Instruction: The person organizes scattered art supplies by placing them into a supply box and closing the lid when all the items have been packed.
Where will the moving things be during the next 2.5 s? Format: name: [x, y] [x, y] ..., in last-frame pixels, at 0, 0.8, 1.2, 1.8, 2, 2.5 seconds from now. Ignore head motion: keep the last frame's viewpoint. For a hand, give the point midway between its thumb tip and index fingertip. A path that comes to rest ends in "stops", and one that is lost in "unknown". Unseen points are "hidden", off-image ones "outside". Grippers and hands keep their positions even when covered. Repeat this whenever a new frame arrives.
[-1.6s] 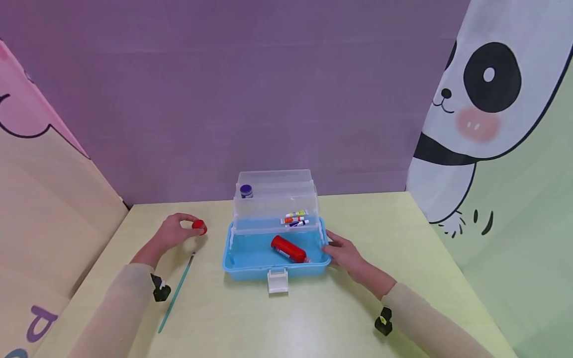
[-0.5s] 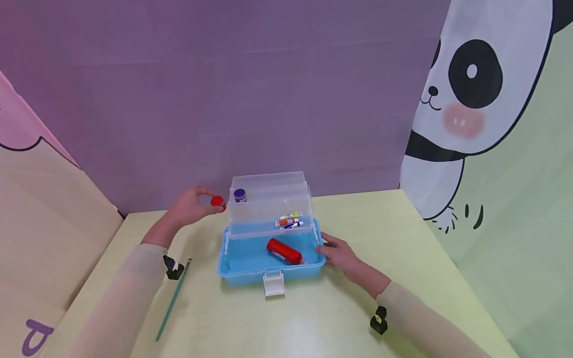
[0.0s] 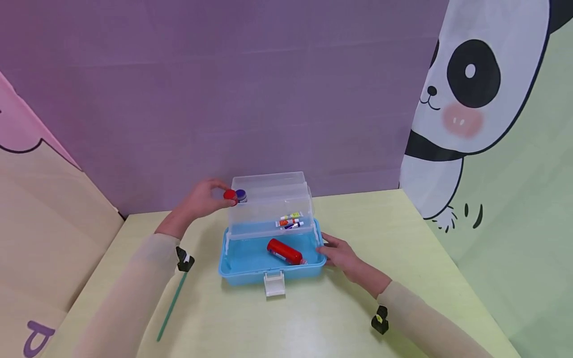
small red paint jar: [231, 197] [247, 190] [251, 188] [250, 188] [253, 194] [253, 195]
left hand: [227, 198] [241, 191] [245, 189] [245, 189] [246, 187] [239, 188]

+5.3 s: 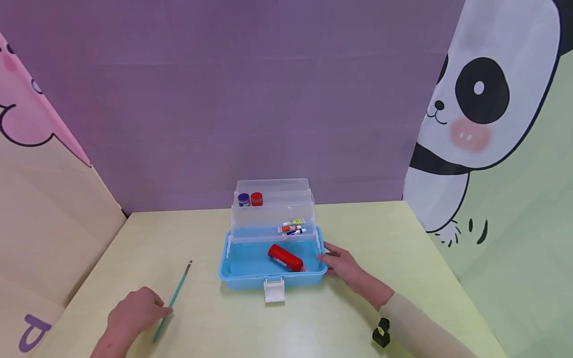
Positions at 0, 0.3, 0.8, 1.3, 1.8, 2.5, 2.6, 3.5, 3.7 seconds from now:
teal paintbrush: [173, 300] [173, 301] [172, 301] [173, 285] [161, 256] [180, 210] [184, 203] [228, 173] [234, 175]
left hand: [165, 308] [162, 315] [154, 312] [154, 301] [148, 267] [162, 219] [166, 213] [207, 183] [215, 183]

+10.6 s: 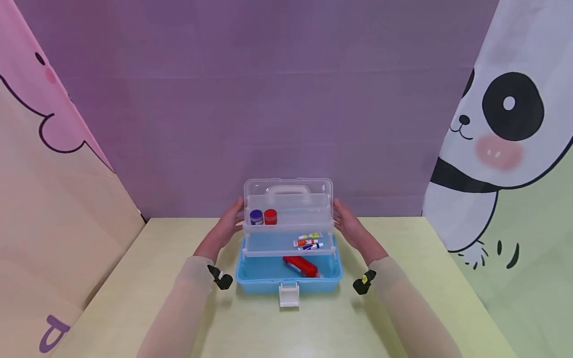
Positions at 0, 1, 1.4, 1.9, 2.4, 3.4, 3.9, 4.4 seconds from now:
left hand: [239, 198] [235, 200] [233, 204] [234, 212] [240, 219] [242, 241] [242, 249] [243, 255]
right hand: [324, 199] [326, 207] [329, 209] [328, 217] [326, 228] [326, 251] [326, 259] [326, 261]

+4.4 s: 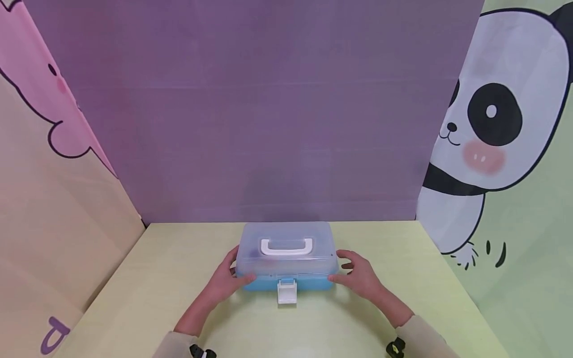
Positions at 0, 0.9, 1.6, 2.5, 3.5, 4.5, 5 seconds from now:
right hand: [323, 262] [322, 264] [321, 263] [288, 299] [282, 295] [286, 277] [282, 278]

